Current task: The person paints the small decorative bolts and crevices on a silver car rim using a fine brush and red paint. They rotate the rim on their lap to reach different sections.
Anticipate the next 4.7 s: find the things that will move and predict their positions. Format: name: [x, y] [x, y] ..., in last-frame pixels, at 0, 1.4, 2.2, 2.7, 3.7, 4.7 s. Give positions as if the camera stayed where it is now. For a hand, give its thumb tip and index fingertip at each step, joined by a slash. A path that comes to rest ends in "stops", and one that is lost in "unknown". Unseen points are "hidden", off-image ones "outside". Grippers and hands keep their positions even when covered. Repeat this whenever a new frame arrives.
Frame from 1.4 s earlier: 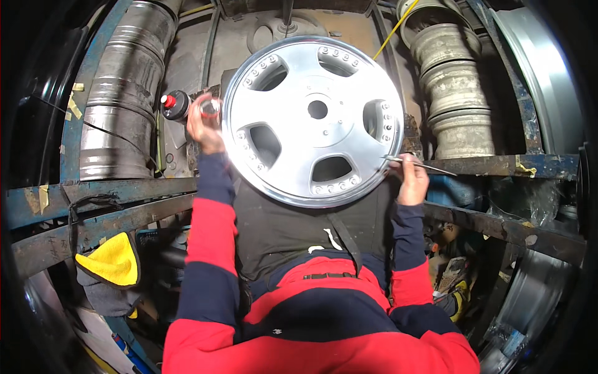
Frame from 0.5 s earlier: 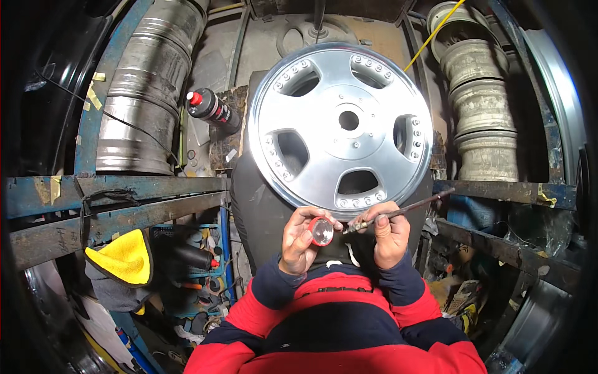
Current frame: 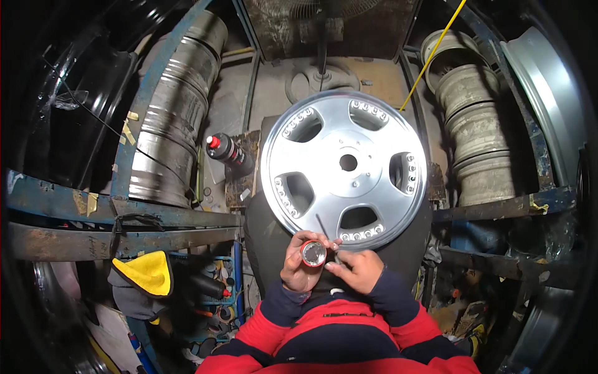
thin brown paintbrush: [328, 240] [294, 255] [286, 257] [291, 256] [284, 257] [331, 263]
small red cap holding paint: [313, 253] [271, 248] [264, 240] [274, 231] [264, 237] [318, 252]
left hand: [295, 256]/[312, 238] [254, 244]/[274, 237] [251, 240]/[267, 230] [259, 232]/[276, 222] [249, 235]/[266, 227] [297, 254]/[318, 236]
right hand: [331, 268]/[345, 268] [312, 143]/[303, 125] [483, 154]/[485, 86] unknown

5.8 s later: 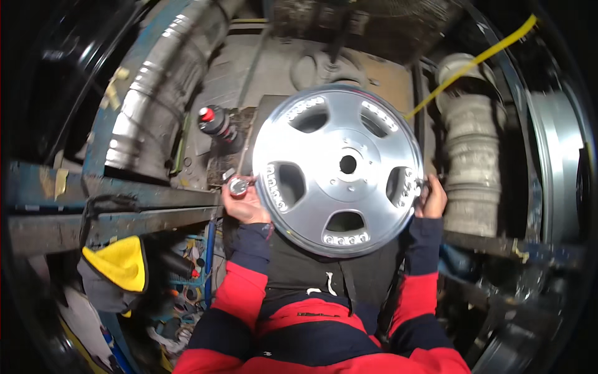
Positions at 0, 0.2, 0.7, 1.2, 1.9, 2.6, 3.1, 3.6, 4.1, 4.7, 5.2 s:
thin brown paintbrush: [420, 191] [413, 199] [414, 213] [340, 239] [338, 253] [351, 238] [347, 227] [341, 232] stops
small red cap holding paint: [238, 188] [225, 167] [241, 214] [282, 245] [283, 250] [287, 252] [277, 242] stops
left hand: [222, 186]/[235, 176] [212, 166]/[225, 156] [228, 214]/[239, 198] [271, 249]/[277, 228] [277, 260]/[277, 236] [282, 261]/[279, 240] [268, 246]/[270, 229] [266, 244]/[270, 227] [265, 243]/[270, 226] [265, 243]/[269, 226] [272, 242]/[272, 227]
right hand: [431, 174]/[425, 176] [426, 191]/[422, 194] [399, 214]/[397, 208] [307, 243]/[310, 236] [302, 248]/[304, 243] [325, 240]/[327, 235] [323, 232]/[324, 227] stops

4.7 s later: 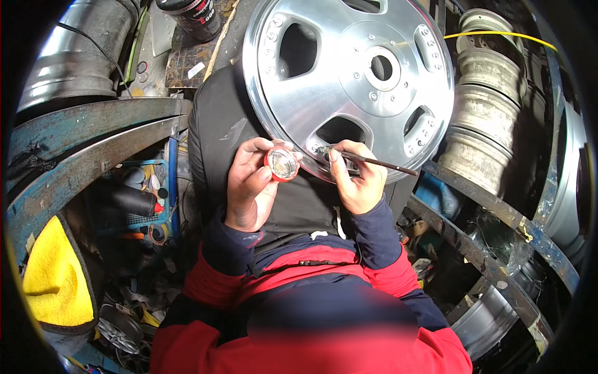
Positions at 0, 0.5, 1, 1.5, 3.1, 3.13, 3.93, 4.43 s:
thin brown paintbrush: [368, 161] [372, 160] [368, 160] [375, 163] [370, 156] [370, 156] [366, 164] [375, 150]
small red cap holding paint: [281, 164] [284, 163] [285, 162] [288, 162] [293, 163] [293, 163] [294, 163] [303, 149]
left hand: [267, 171]/[268, 142] [274, 168]/[272, 143] [274, 168]/[273, 142] [274, 167]/[274, 140] [285, 174]/[282, 145] [286, 174]/[282, 145] [285, 173]/[282, 145] [295, 160]/[295, 133]
right hand: [335, 155]/[338, 150] [337, 155]/[340, 150] [335, 154]/[338, 148] [339, 157]/[344, 151] [335, 154]/[336, 149] [336, 153]/[337, 149] [334, 155]/[336, 150] [345, 147]/[345, 141]

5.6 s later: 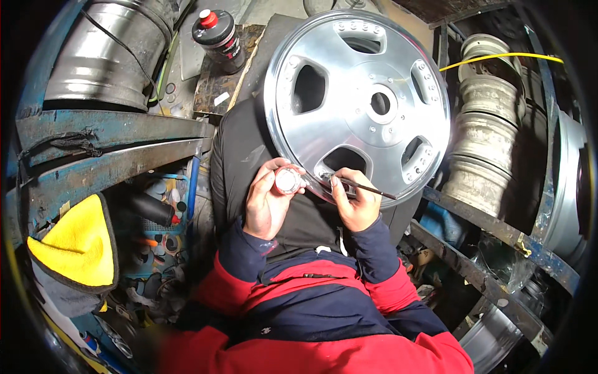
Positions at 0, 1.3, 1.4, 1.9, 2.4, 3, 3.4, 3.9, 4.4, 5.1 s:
thin brown paintbrush: [360, 186] [367, 241] [359, 232] [338, 244] [347, 241] [365, 232] [354, 236] [369, 233] [391, 178] [378, 177]
small red cap holding paint: [287, 180] [323, 232] [308, 230] [298, 224] [295, 222] [295, 219] [301, 211] [308, 214] [284, 193] [288, 189]
left hand: [269, 172]/[287, 162] [309, 225]/[331, 216] [292, 222]/[316, 216] [282, 215]/[304, 209] [280, 213]/[303, 207] [280, 210]/[302, 206] [290, 199]/[310, 198] [293, 204]/[309, 197] [263, 181]/[282, 175] [267, 176]/[290, 172]
right hand: [338, 179]/[341, 175] [369, 242]/[370, 235] [357, 244]/[354, 237] [338, 255]/[332, 257] [347, 255]/[342, 257] [360, 249]/[352, 249] [350, 248]/[349, 244] [364, 236]/[361, 228] [362, 178]/[361, 175] [348, 177]/[347, 176]

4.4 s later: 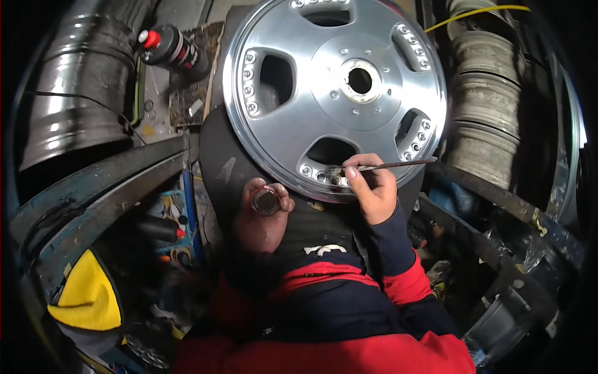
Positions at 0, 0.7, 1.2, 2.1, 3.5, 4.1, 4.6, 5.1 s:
thin brown paintbrush: [383, 166] [369, 167] [365, 177] [361, 183] [373, 191] [379, 221] [372, 227] [396, 214]
small red cap holding paint: [266, 202] [269, 198] [271, 198] [272, 198] [274, 199] [306, 207] [307, 207] [302, 206]
left hand: [243, 193]/[261, 184] [245, 188]/[268, 180] [246, 188]/[270, 176] [247, 190]/[270, 178] [249, 191]/[273, 179] [292, 210]/[299, 186] [298, 213]/[300, 188] [288, 209]/[296, 187]
right hand: [350, 171]/[349, 168] [335, 172]/[335, 170] [331, 176]/[332, 173] [328, 180]/[330, 174] [342, 183]/[344, 175] [341, 214]/[342, 205] [333, 216]/[336, 208] [353, 207]/[353, 200]

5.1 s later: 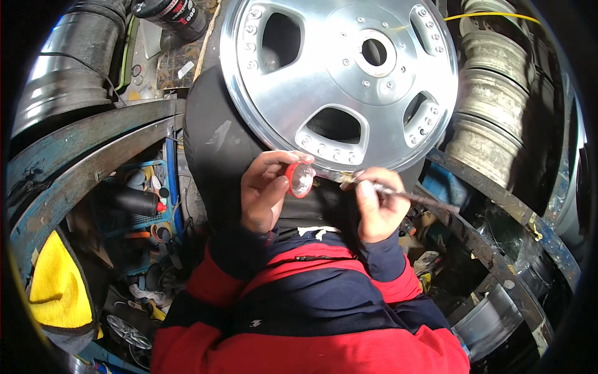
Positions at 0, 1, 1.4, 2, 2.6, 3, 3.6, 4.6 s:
thin brown paintbrush: [402, 195] [382, 154] [382, 157] [381, 158] [374, 165] [388, 165] [376, 197] [377, 173]
small red cap holding paint: [299, 179] [291, 177] [289, 177] [287, 178] [289, 177] [293, 175] stops
left hand: [283, 181]/[293, 157] [272, 178]/[284, 153] [270, 177]/[284, 153] [268, 177]/[281, 153] [268, 176]/[281, 152] [274, 175]/[287, 152] [286, 177]/[294, 153] [279, 178]/[292, 154]
right hand: [355, 184]/[356, 176] [347, 152]/[348, 149] [348, 156]/[348, 152] [348, 154]/[347, 150] [341, 161]/[341, 153] [355, 159]/[356, 152] [332, 186]/[332, 179] [346, 164]/[347, 155]

